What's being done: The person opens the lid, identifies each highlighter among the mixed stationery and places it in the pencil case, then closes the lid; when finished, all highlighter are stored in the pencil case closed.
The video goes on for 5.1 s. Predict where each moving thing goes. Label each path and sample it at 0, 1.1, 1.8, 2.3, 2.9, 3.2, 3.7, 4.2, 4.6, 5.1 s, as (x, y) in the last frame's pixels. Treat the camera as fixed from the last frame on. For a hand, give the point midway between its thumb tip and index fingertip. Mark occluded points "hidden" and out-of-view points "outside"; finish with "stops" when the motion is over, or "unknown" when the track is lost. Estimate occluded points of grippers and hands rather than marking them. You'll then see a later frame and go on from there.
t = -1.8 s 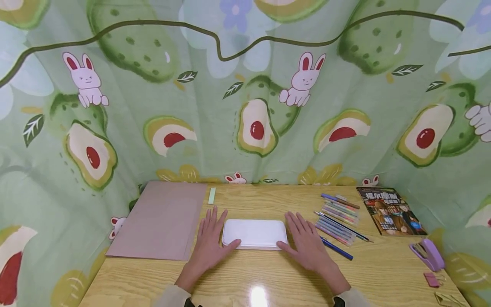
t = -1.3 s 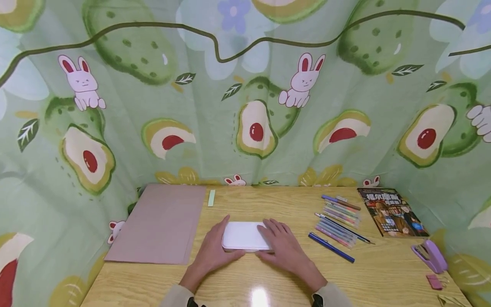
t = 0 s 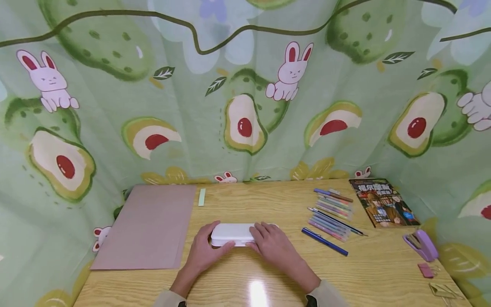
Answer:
right hand: (251, 233) (252, 232) (276, 207) (278, 211) (295, 203) (321, 216) (329, 231) stops

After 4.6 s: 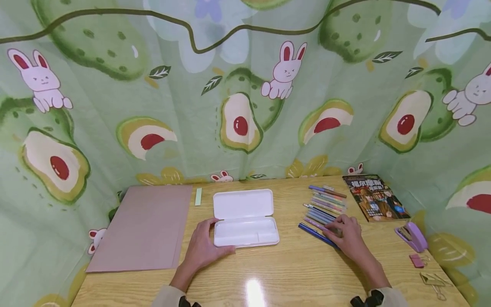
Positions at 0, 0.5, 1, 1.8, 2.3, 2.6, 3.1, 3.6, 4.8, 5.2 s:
pink highlighter: (320, 226) (319, 225) (300, 220) (250, 223) (244, 225) stops
right hand: (322, 229) (322, 226) (302, 221) (256, 223) (247, 223) (247, 223) (247, 222) (272, 216) (322, 223) (322, 225)

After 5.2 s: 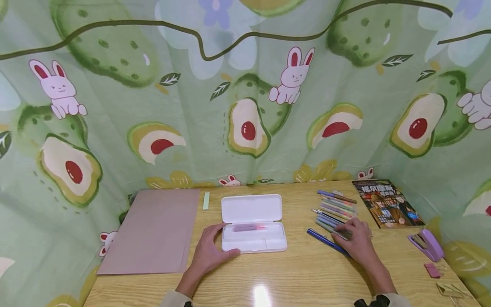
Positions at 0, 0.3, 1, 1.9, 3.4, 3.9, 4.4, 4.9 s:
gray-green highlighter: (331, 229) (331, 230) (328, 226) (261, 240) (246, 242) stops
right hand: (332, 230) (331, 231) (327, 227) (264, 239) (267, 233) (288, 229) (321, 224) (335, 225)

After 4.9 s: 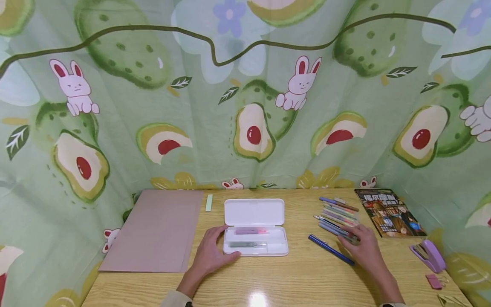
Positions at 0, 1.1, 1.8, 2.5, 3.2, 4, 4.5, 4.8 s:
blue highlighter: (335, 231) (334, 233) (333, 234) (310, 232) (251, 246) (247, 249) stops
right hand: (337, 231) (334, 235) (332, 234) (309, 232) (256, 245) (248, 244) (263, 236) (278, 230)

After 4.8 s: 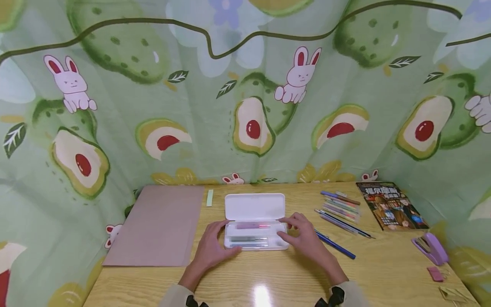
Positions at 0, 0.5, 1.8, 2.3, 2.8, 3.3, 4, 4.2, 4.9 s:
purple highlighter: (338, 224) hidden (335, 227) (330, 220) (290, 228) (253, 239) (249, 240) stops
right hand: (278, 225) (306, 213) (335, 228) (329, 222) (290, 227) (256, 238) (253, 238) (254, 239) (270, 228)

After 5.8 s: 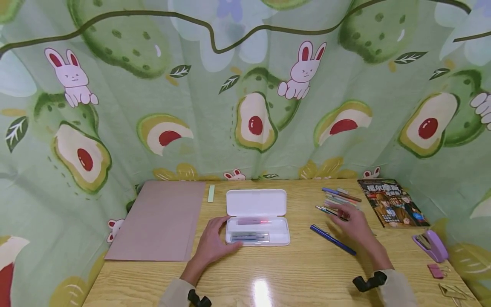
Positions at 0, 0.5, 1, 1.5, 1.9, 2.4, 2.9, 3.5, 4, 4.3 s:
yellow highlighter: (340, 210) (340, 210) (340, 211) (339, 211) (336, 208) (286, 225) (249, 233) stops
right hand: (327, 209) (340, 210) (340, 213) (339, 213) (333, 211) (287, 224) (253, 231) (255, 232) (258, 228) (280, 215)

